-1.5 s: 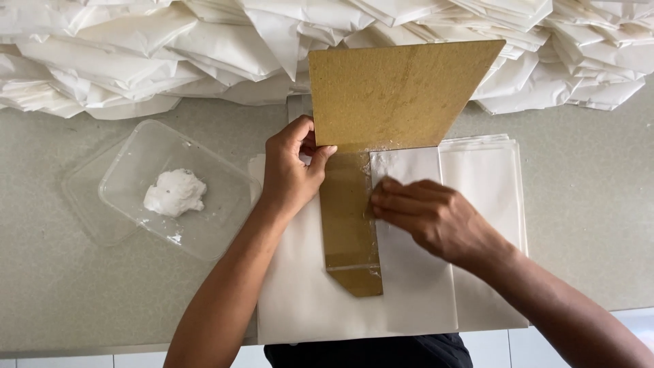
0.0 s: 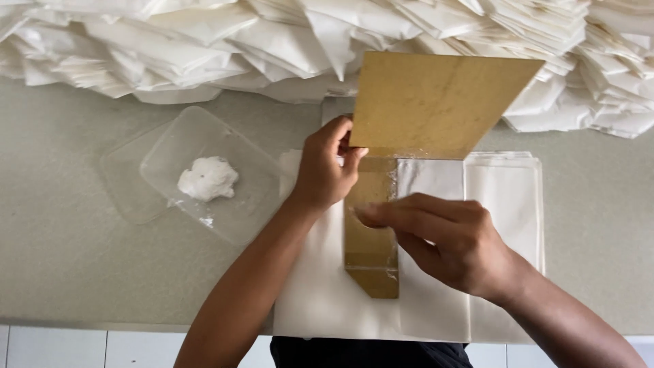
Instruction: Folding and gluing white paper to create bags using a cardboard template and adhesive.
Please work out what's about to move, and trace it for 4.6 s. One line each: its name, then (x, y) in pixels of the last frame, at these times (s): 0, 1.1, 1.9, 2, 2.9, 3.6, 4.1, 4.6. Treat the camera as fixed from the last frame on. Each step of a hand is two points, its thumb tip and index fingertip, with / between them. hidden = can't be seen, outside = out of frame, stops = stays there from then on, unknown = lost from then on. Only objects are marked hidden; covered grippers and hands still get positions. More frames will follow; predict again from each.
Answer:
small brown cardboard glue spreader: (364, 214) (208, 181) (407, 220) (412, 224) (409, 275) (411, 339) (398, 333) (403, 284)
right hand: (395, 222)/(370, 209) (219, 172)/(188, 161) (430, 221)/(408, 227) (427, 231)/(411, 238) (421, 303)/(407, 297) (428, 352)/(411, 358) (401, 353)/(402, 347) (409, 308)/(399, 303)

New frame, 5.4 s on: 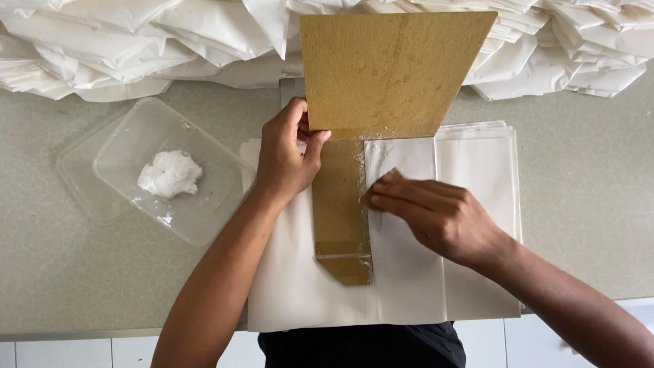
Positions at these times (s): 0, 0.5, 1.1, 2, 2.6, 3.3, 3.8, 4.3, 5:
small brown cardboard glue spreader: (378, 190) (369, 142) (367, 141) (366, 174) (386, 195) (232, 197) (216, 190) stops
left hand: (327, 132)/(317, 121) (324, 133)/(314, 122) (324, 132)/(314, 121) (326, 128)/(314, 119) (326, 129)/(315, 120) (324, 131)/(312, 124) (310, 134)/(302, 135) (312, 128)/(311, 102) (308, 181)/(304, 123)
right hand: (390, 201)/(373, 203) (369, 153)/(362, 156) (376, 151)/(366, 157) (375, 186)/(369, 195) (402, 203)/(386, 212) (268, 182)/(240, 180) (227, 191)/(228, 204) (430, 88)/(466, 77) (435, 82)/(475, 49)

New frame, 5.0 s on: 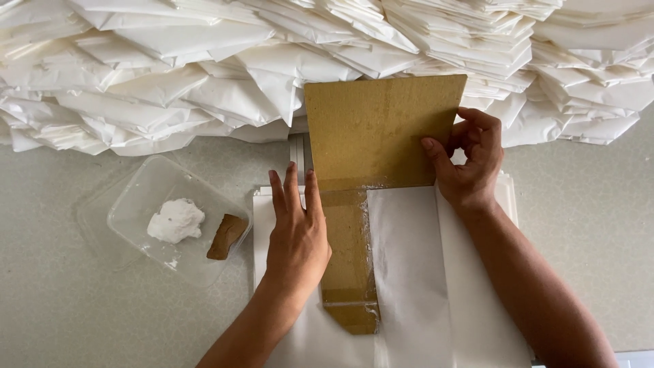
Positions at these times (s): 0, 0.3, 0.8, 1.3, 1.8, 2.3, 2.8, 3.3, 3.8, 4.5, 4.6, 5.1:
tan cardboard template: (378, 143) (379, 144) (380, 144) (380, 143) (380, 143) (380, 143) (381, 144) (381, 143) (381, 144) (385, 138) (385, 138) (389, 132)
left hand: (312, 228)/(308, 177) (302, 232)/(302, 182) (325, 243)/(303, 192) (305, 254)/(311, 213) (326, 265)/(291, 226) (342, 302)/(286, 263) (339, 308)/(313, 267) (315, 296)/(280, 262) (321, 320)/(270, 269) (292, 277)/(285, 302) (312, 277)/(301, 303) (389, 267)/(376, 278)

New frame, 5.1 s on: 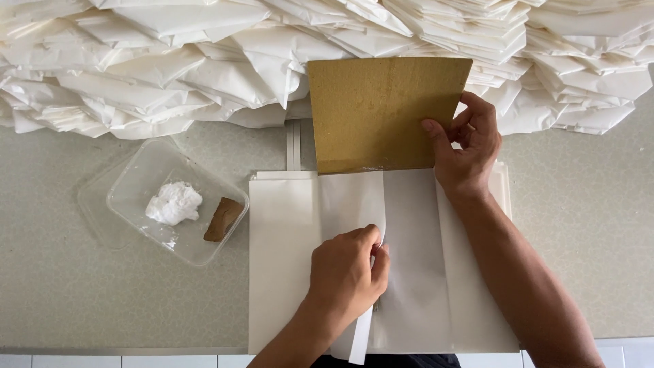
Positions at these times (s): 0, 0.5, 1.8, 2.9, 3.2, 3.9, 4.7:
white paper sheet: (392, 261) (386, 259) (382, 253) (386, 256) stops
left hand: (380, 249)/(367, 259) (372, 248)/(360, 263) (410, 252)/(355, 211) (374, 257)/(377, 248) (376, 263)/(378, 254) (400, 263)/(387, 259) (362, 221)/(345, 178)

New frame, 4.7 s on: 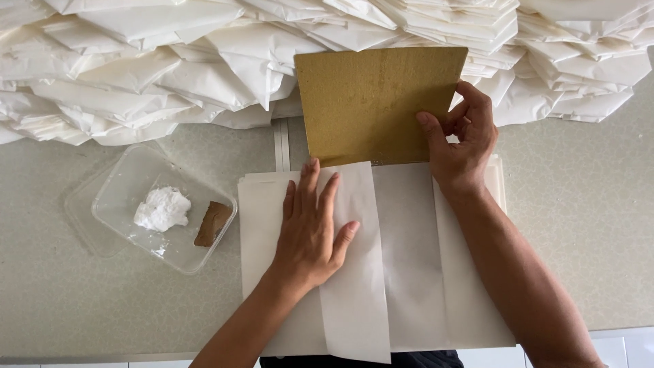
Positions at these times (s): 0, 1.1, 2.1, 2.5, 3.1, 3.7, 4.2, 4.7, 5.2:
left hand: (354, 222)/(336, 178) (382, 220)/(375, 179) (365, 226)/(374, 195) (381, 266)/(384, 225) (384, 282)/(391, 229) (395, 325)/(406, 252) (400, 287)/(391, 228) (386, 239)/(381, 196) (403, 285)/(385, 239)
right hand: (426, 114)/(458, 87) (424, 116)/(456, 88) (425, 116)/(454, 89) (424, 116)/(447, 93) (424, 114)/(447, 93) (424, 117)/(446, 93) (423, 116)/(447, 92) (424, 115)/(452, 88) (423, 115)/(447, 90)

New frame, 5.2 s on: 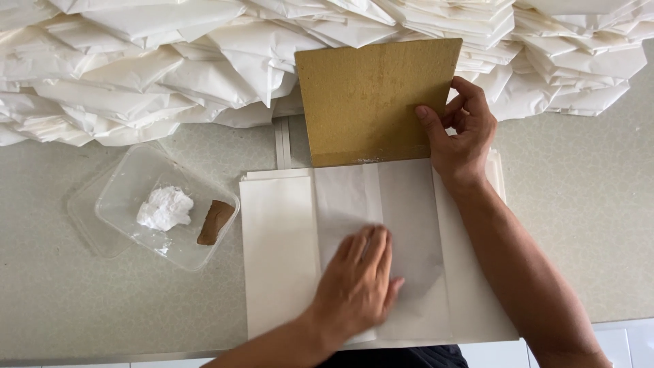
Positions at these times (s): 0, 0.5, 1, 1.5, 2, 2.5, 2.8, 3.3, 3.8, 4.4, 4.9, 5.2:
tan cardboard template: (375, 104) (375, 104) (375, 105) (372, 108) (372, 106) (374, 107) (373, 106) (372, 106) (372, 106) (387, 108) (317, 126) (248, 294)
white paper sheet: (380, 251) (381, 253) (382, 254) (381, 258) (383, 258) (381, 257) (381, 258) (381, 256) (383, 256) (384, 252) (386, 270) (461, 256)
left hand: (405, 279)/(386, 234) (380, 230)/(376, 197) (370, 219)/(377, 202) (376, 214)/(373, 212) (385, 236)/(381, 241) (366, 255)/(382, 265) (375, 259)/(385, 272) (389, 258)/(391, 256) (351, 187)/(367, 194) (341, 184)/(313, 165) (246, 171)/(307, 137) (261, 177)/(333, 160)
right hand: (423, 109)/(445, 85) (424, 108)/(452, 84) (425, 108)/(452, 83) (421, 110)/(450, 84) (420, 111)/(448, 84) (421, 111)/(441, 90) (420, 111)/(441, 88) (420, 110)/(441, 89) (421, 109)/(441, 88) (467, 111)/(470, 97) (411, 76)/(410, 59) (221, 210)/(222, 195)

